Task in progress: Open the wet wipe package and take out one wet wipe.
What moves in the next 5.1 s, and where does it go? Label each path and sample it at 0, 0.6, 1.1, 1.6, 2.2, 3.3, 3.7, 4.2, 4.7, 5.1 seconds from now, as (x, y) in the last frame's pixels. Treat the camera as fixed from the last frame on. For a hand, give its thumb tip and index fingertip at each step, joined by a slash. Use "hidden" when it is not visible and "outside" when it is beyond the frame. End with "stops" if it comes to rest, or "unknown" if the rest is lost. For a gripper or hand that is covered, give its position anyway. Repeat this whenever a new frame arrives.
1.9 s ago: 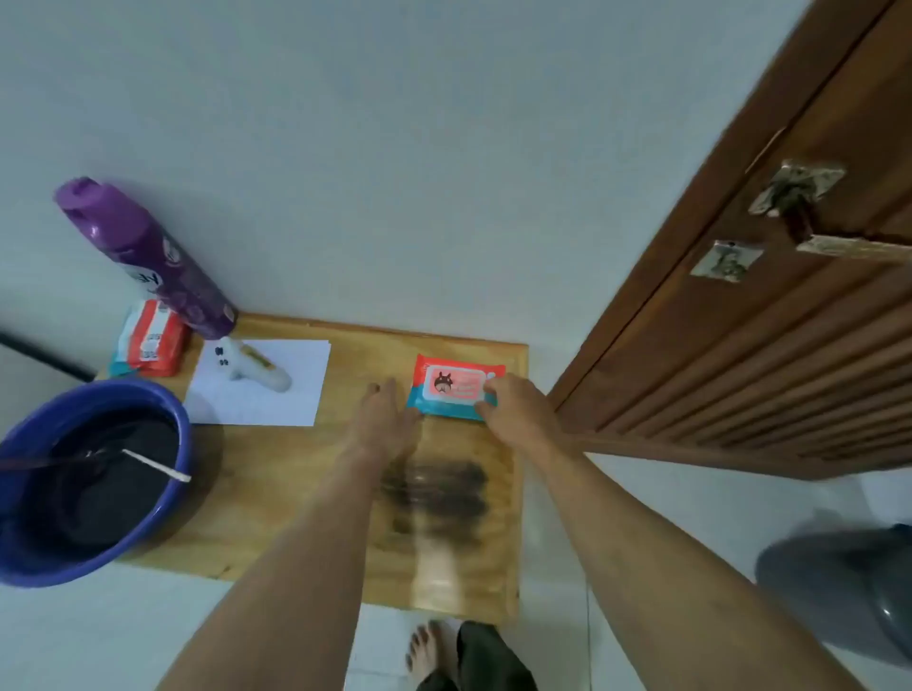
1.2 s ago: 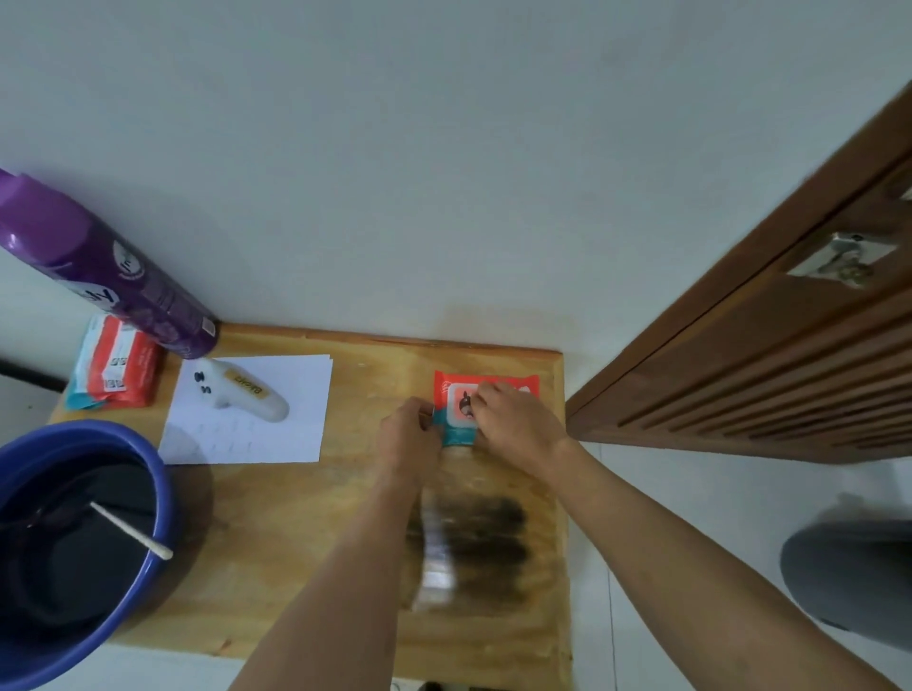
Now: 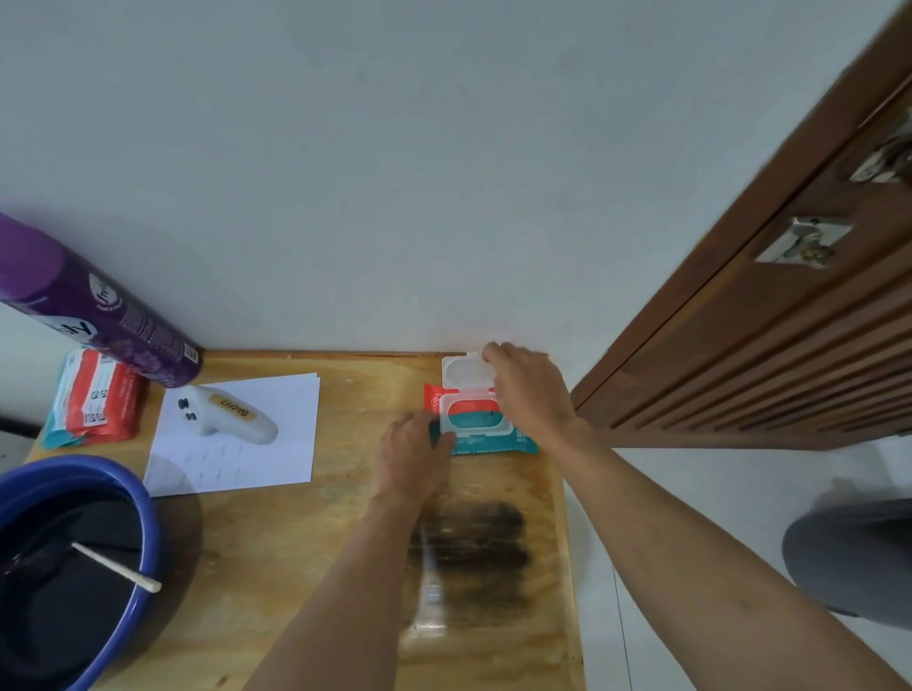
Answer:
white wet wipe: hidden hidden hidden hidden hidden hidden hidden hidden (465, 411) (503, 382)
left hand: (453, 427)/(441, 413) (475, 414)/(465, 408) (485, 396)/(470, 398) (452, 400)/(451, 418) (439, 410)/(440, 415) (434, 412)/(439, 416) (440, 419)/(444, 426) (471, 426)/(457, 396) (471, 425)/(449, 398) (470, 426)/(447, 399)
right hand: (488, 385)/(486, 353) (494, 422)/(492, 397) (498, 421)/(497, 401) (496, 422)/(496, 392) (465, 408)/(461, 403) (457, 410)/(465, 414) (459, 412)/(468, 421) (462, 417)/(466, 411) (473, 405)/(473, 403) (525, 369)/(518, 369)

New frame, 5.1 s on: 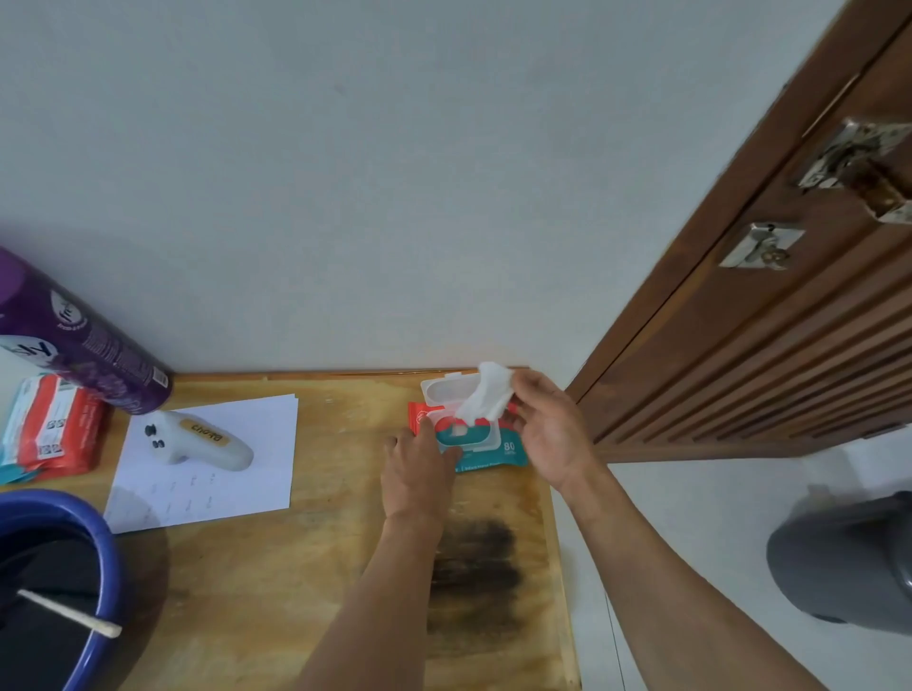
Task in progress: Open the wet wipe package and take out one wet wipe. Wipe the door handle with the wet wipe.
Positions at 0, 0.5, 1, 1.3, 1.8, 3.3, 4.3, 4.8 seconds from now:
white wet wipe: (487, 393) (514, 431) (533, 433) (531, 434) (530, 434) (527, 434) (482, 412) (834, 266)
left hand: (455, 441)/(430, 415) (445, 440)/(448, 399) (450, 461)/(475, 412) (444, 445)/(432, 378) (441, 444)/(446, 413) (465, 445)/(457, 408) (456, 394)/(455, 395) (691, 279)/(659, 213)
right hand: (509, 379)/(502, 380) (543, 416)/(528, 409) (555, 422)/(548, 418) (555, 421)/(544, 414) (552, 419)/(539, 412) (549, 413)/(539, 412) (495, 393)/(491, 389) (873, 238)/(839, 219)

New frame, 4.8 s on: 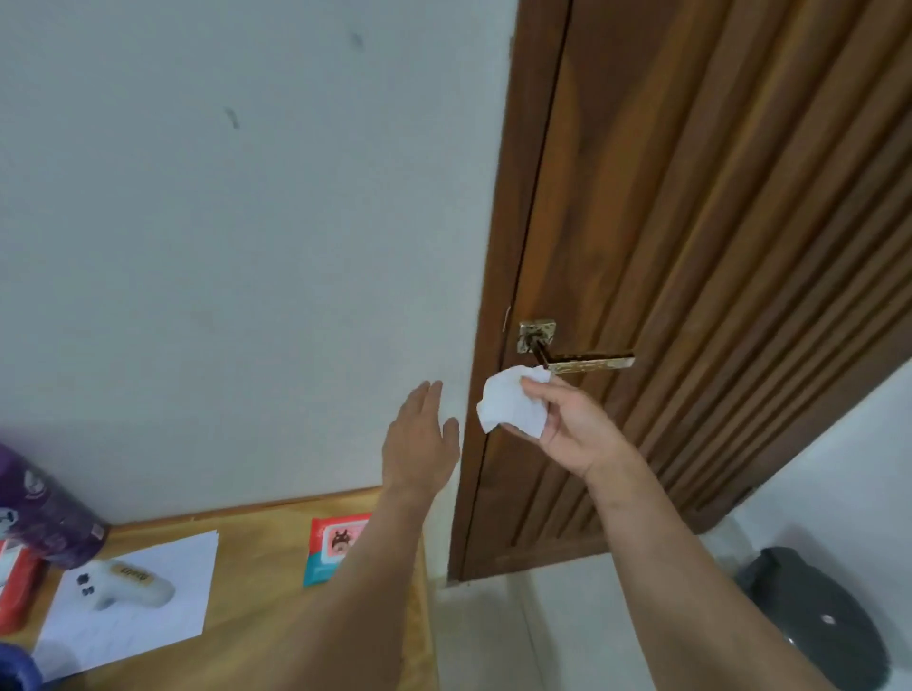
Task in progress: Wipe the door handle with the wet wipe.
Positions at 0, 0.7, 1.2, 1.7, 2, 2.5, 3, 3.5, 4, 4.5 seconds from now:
white wet wipe: (513, 400) (545, 308) (527, 335) (544, 362) (547, 366) (596, 311) (537, 338) (574, 318) (548, 343) (549, 330)
left hand: (452, 413)/(435, 376) (525, 367)/(505, 305) (494, 369)/(504, 305) (496, 371)/(506, 304) (499, 372)/(508, 304) (508, 380)/(510, 305) stops
right hand: (520, 386)/(514, 375) (568, 310)/(540, 306) (557, 340)/(523, 339) (575, 361)/(542, 365) (579, 366)/(544, 369) (609, 310)/(584, 308) (561, 338)/(533, 335) (598, 320)/(567, 328) (571, 345)/(548, 343) (581, 332)/(549, 327)

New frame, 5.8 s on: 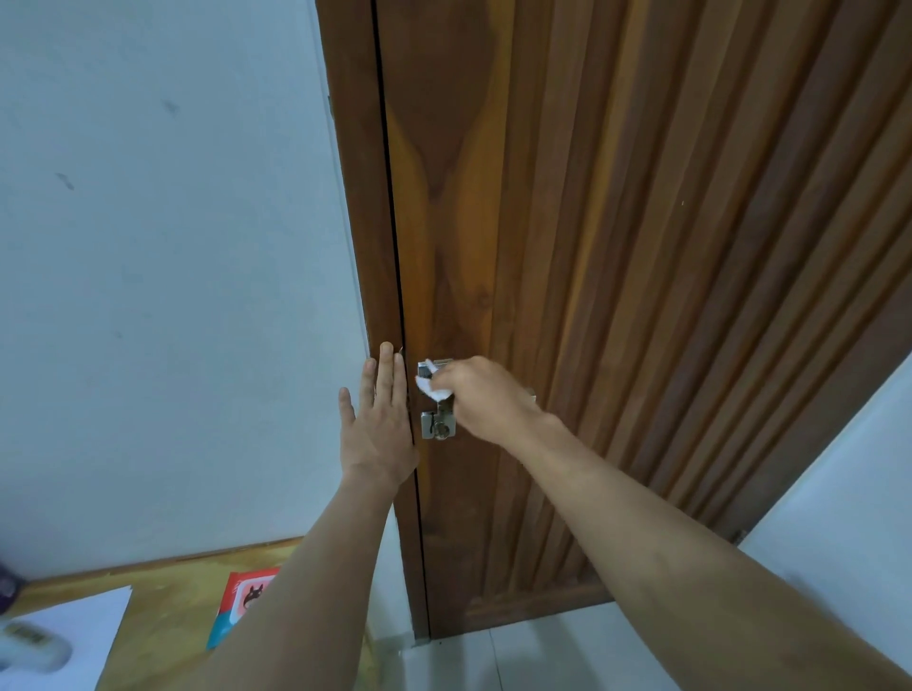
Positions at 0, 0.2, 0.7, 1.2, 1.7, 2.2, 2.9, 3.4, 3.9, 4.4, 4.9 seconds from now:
white wet wipe: (432, 380) (441, 392) (508, 349) (470, 398) (445, 366) (451, 373) (455, 349) (446, 374) (441, 339) (408, 389) (409, 411)
left hand: (404, 427)/(391, 354) (407, 426)/(392, 353) (412, 428)/(394, 353) (397, 423)/(393, 350) (402, 409)/(404, 345) (406, 410)/(404, 345) (397, 412)/(400, 346) (401, 411)/(402, 346) (399, 410)/(402, 345) (387, 417)/(401, 354) (374, 426)/(392, 366)
right hand: (470, 398)/(441, 396) (478, 409)/(455, 413) (550, 355)/(507, 355) (503, 408)/(473, 422) (468, 361)/(448, 373) (471, 373)/(457, 373) (453, 337)/(469, 339) (458, 377)/(466, 371) (443, 331)/(450, 325) (414, 368)/(412, 362) (422, 414)/(428, 394)

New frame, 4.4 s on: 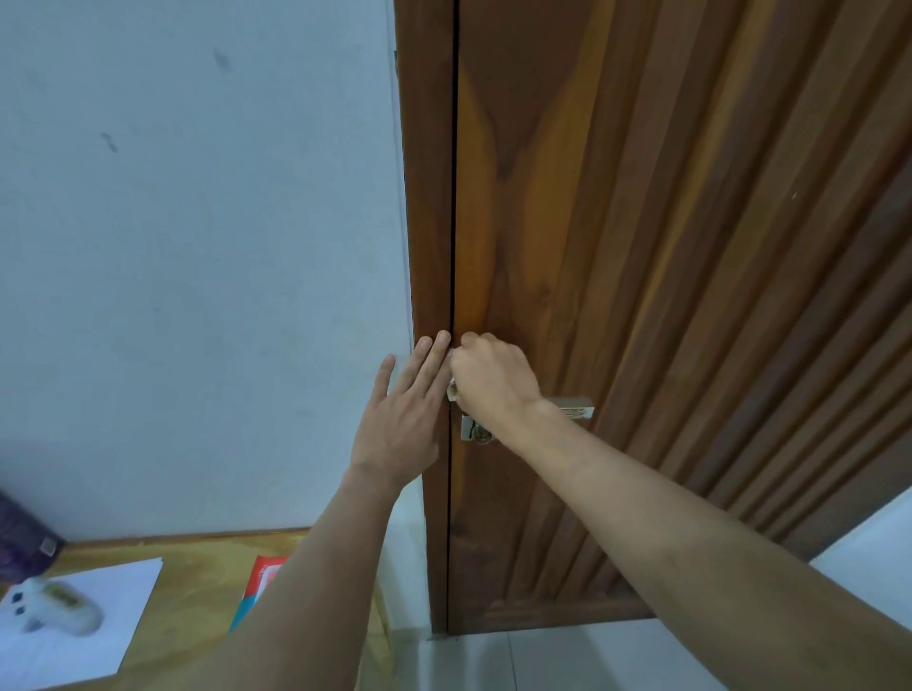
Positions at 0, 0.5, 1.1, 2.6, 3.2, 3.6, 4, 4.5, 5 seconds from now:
white wet wipe: (453, 389) (454, 414) (455, 447) (471, 374) (493, 397) (564, 414) (623, 425) (611, 422) (481, 374)
left hand: (428, 416)/(448, 350) (413, 425)/(437, 362) (402, 407)/(433, 347) (424, 418)/(435, 347) (428, 429)/(433, 349) (426, 426)/(431, 350) (426, 420)/(435, 346) (425, 424)/(434, 349) (415, 419)/(431, 348)
right hand: (462, 367)/(459, 359) (466, 416)/(475, 396) (475, 435)/(465, 416) (482, 406)/(462, 403) (478, 427)/(479, 407) (563, 423)/(560, 420) (633, 432)/(640, 419) (609, 426)/(617, 416) (489, 351)/(466, 353)

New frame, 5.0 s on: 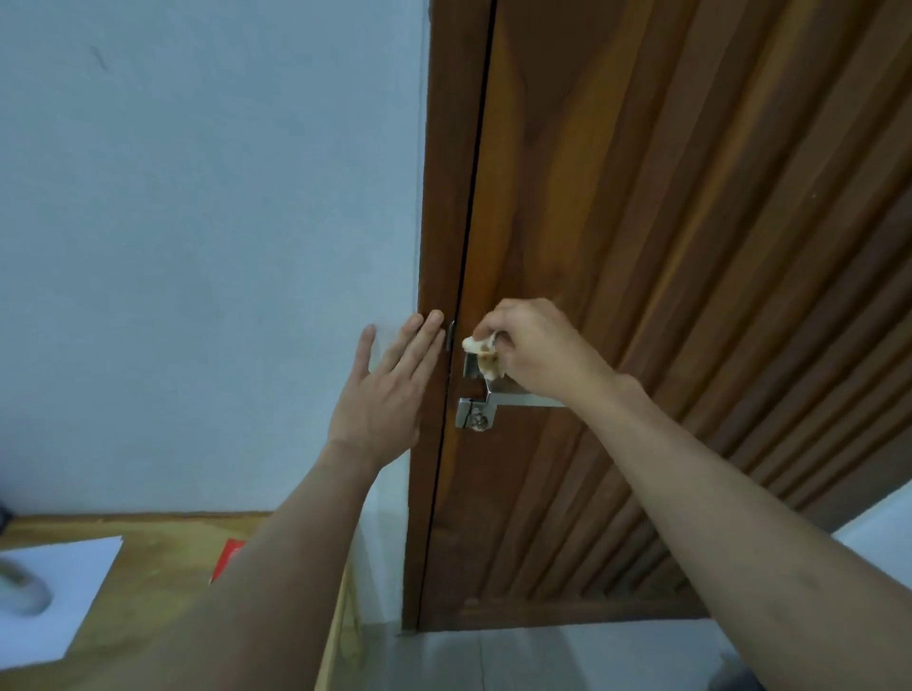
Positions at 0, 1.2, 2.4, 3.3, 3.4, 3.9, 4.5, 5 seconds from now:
white wet wipe: (486, 355) (459, 390) (511, 331) (500, 365) (506, 366) (541, 360) (633, 371) (461, 410)
right hand: (496, 331)/(472, 332) (466, 365)/(476, 380) (524, 311)/(501, 316) (518, 362)/(517, 374) (523, 349)/(512, 361) (550, 345)/(538, 342) (654, 373)/(660, 366) (476, 408)/(474, 393)

